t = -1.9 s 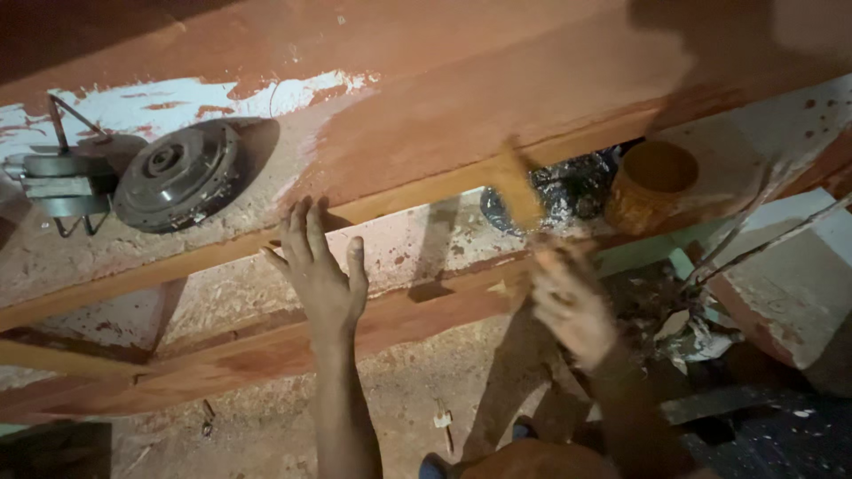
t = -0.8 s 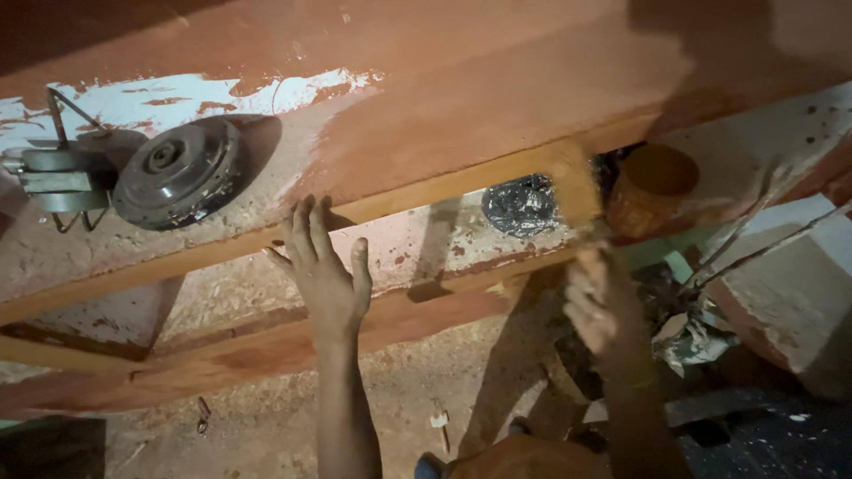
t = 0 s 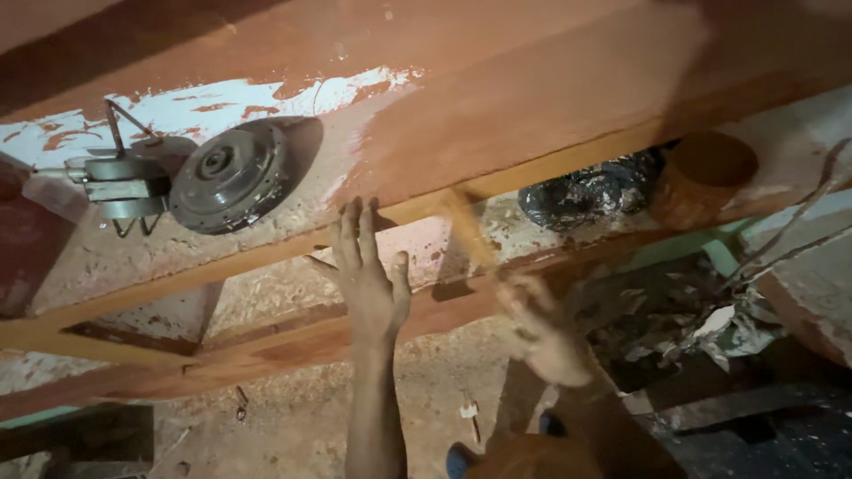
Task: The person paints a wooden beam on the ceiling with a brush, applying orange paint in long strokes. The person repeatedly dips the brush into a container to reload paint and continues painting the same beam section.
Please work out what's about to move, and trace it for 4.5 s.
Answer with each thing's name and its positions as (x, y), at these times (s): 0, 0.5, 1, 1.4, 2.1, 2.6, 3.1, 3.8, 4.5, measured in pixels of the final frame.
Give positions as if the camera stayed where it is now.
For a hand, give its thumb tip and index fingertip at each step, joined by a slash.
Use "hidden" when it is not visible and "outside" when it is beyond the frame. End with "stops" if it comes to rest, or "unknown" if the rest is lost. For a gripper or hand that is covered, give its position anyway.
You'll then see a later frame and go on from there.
wide paintbrush with orange paint: (481, 249) (605, 224) (353, 316) (363, 309) (372, 273) (267, 310) (400, 279) (358, 273) (305, 308)
left hand: (404, 248)/(365, 205) (410, 263)/(367, 210) (391, 352)/(401, 335) (390, 344)/(397, 343) (370, 329)/(370, 305) (293, 340)/(279, 322) (372, 329)/(395, 300) (380, 308)/(376, 288) (328, 338)/(320, 318)
right hand: (523, 304)/(510, 287) (588, 268)/(591, 279) (392, 380)/(383, 347) (474, 233)/(479, 182) (469, 225)/(467, 182) (469, 226)/(469, 181) (475, 226)/(468, 183) (477, 225)/(471, 184) (480, 223)/(475, 175)

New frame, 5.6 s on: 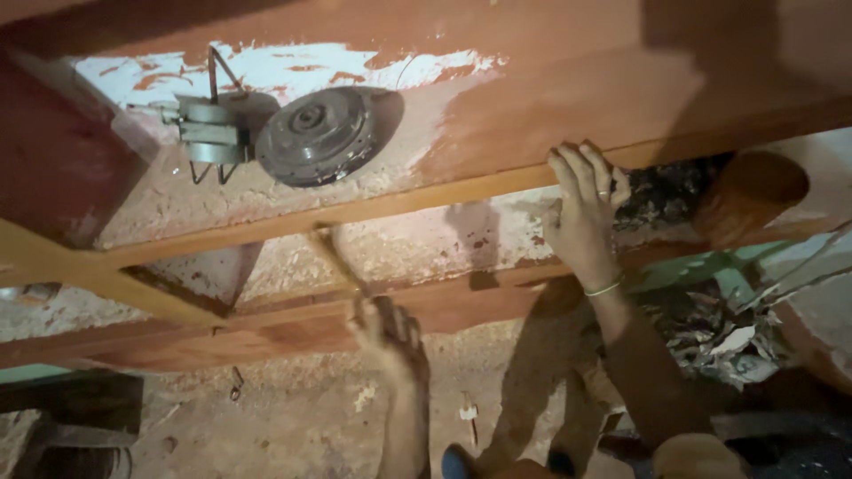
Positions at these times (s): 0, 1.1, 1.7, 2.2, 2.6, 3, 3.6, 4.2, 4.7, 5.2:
wide paintbrush with orange paint: (347, 277) (308, 289) (358, 276) (414, 267) (252, 303) (393, 263) (476, 257) (253, 295) (298, 291) (284, 281)
left hand: (370, 302)/(365, 288) (311, 323)/(315, 302) (365, 298)/(379, 280) (408, 302)/(411, 287) (285, 328)/(279, 319) (410, 290)/(412, 283) (480, 296)/(483, 288) (268, 324)/(270, 316) (313, 305)/(323, 314) (287, 319)/(290, 311)
right hand: (560, 204)/(555, 155) (543, 190)/(554, 158) (542, 172)/(536, 161) (520, 182)/(537, 164) (537, 185)/(534, 162) (518, 193)/(523, 161) (520, 202)/(520, 160) (520, 198)/(526, 167) (446, 216)/(446, 175) (450, 216)/(448, 178)

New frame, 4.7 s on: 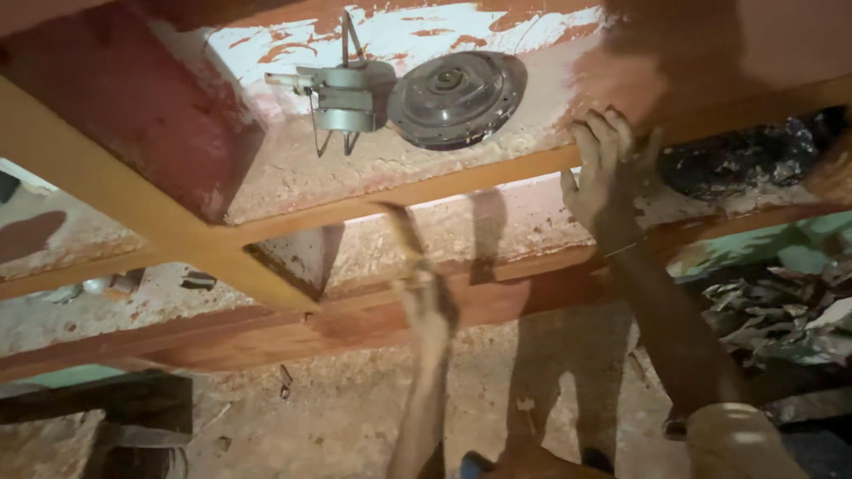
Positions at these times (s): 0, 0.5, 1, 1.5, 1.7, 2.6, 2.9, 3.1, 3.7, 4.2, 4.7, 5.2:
wide paintbrush with orange paint: (410, 253) (395, 243) (328, 272) (481, 242) (397, 246) (470, 236) (339, 260) (283, 281) (489, 240) (319, 268) (543, 230) (390, 250)
left hand: (428, 266)/(435, 276) (402, 281)/(400, 274) (340, 294)/(354, 281) (482, 278)/(477, 263) (411, 277)/(415, 274) (469, 271)/(468, 256) (362, 282)/(364, 277) (313, 297)/(313, 295) (490, 273)/(487, 252) (347, 289)/(345, 282) (543, 264)/(542, 255) (410, 273)/(404, 268)
right hand: (563, 173)/(573, 127) (573, 171)/(582, 128) (575, 174)/(583, 131) (564, 171)/(577, 129) (563, 173)/(575, 129) (560, 175)/(570, 134) (563, 173)/(574, 131) (563, 168)/(572, 131) (565, 175)/(575, 132) (565, 172)/(577, 128) (587, 168)/(599, 116) (604, 155)/(620, 115)

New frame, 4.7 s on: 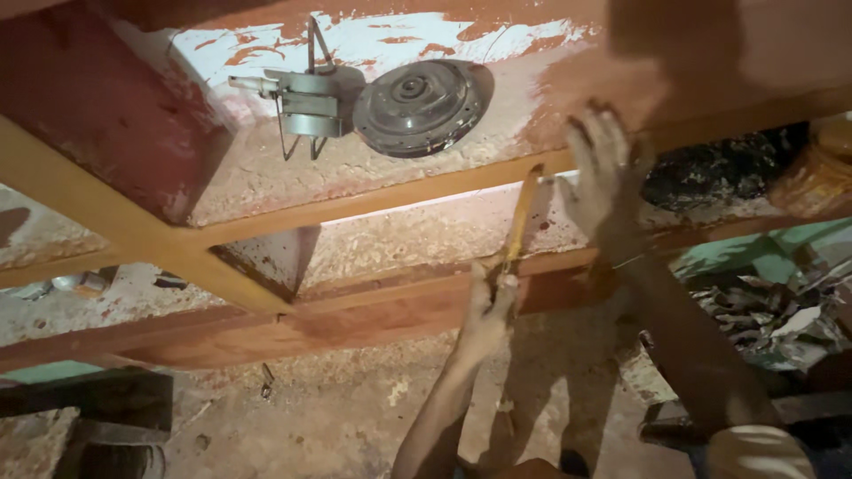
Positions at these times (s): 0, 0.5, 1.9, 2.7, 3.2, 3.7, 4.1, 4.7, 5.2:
wide paintbrush with orange paint: (514, 239) (360, 259) (223, 291) (332, 264) (184, 302) (432, 256) (226, 292) (367, 255) (352, 256)
left hand: (513, 273)/(513, 264) (380, 282)/(376, 276) (243, 321)/(248, 313) (340, 300)/(352, 290) (208, 329)/(207, 318) (416, 300)/(420, 286) (243, 320)/(248, 311) (391, 286)/(396, 274) (355, 288)/(357, 275)
right hand: (559, 179)/(568, 128) (575, 166)/(588, 127) (503, 176)/(491, 156) (478, 178)/(479, 154) (491, 177)/(483, 153) (490, 170)/(488, 151) stops

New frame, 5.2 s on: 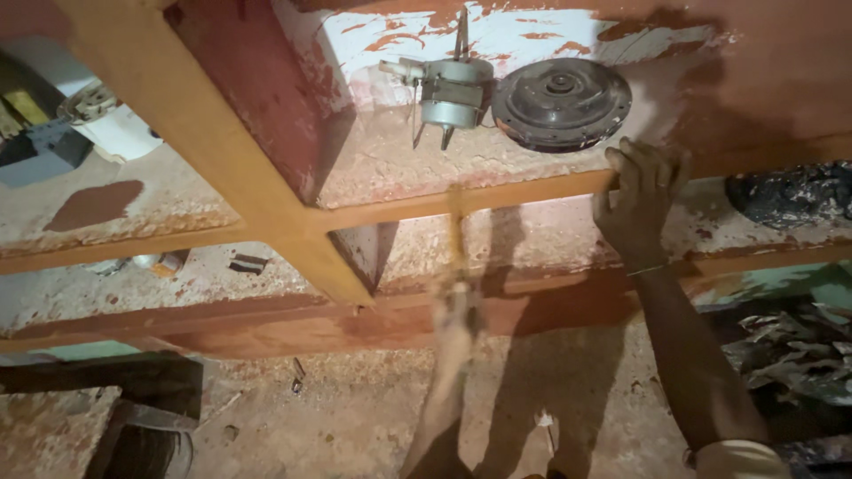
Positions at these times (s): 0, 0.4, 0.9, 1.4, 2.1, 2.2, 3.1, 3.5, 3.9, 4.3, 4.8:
wide paintbrush with orange paint: (458, 250) (334, 287) (514, 250) (352, 276) (455, 252) (381, 267) (393, 274) (418, 262) (447, 243) (470, 250) (486, 252)
left hand: (462, 282)/(459, 269) (357, 306)/(368, 302) (503, 290)/(504, 277) (380, 299)/(391, 292) (460, 285)/(459, 268) (401, 289)/(407, 279) (413, 316)/(393, 297) (431, 304)/(418, 282) (459, 289)/(443, 271) (482, 297)/(461, 278) (496, 296)/(476, 278)

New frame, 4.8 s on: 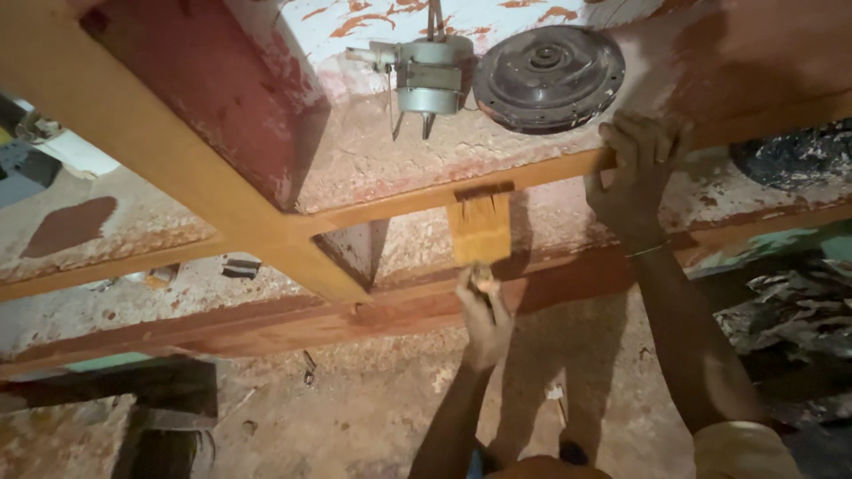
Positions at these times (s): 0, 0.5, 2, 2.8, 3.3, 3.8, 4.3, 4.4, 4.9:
wide paintbrush with orange paint: (481, 242) (496, 246) (532, 222) (511, 240) (349, 279) (395, 254) (426, 258) (386, 265) (436, 254)
left hand: (493, 288)/(472, 270) (504, 288)/(492, 269) (517, 272)/(522, 254) (518, 296)/(500, 258) (376, 321)/(366, 299) (426, 304)/(403, 272) (443, 305)/(438, 282) (415, 313)/(393, 283) (466, 285)/(462, 272)
right hand: (608, 150)/(606, 132) (604, 163)/(604, 133) (599, 163)/(603, 129) (601, 166)/(602, 135) (605, 156)/(602, 137) (597, 158)/(605, 140) (600, 159)/(602, 133) (599, 166)/(601, 133) (659, 161)/(681, 115)

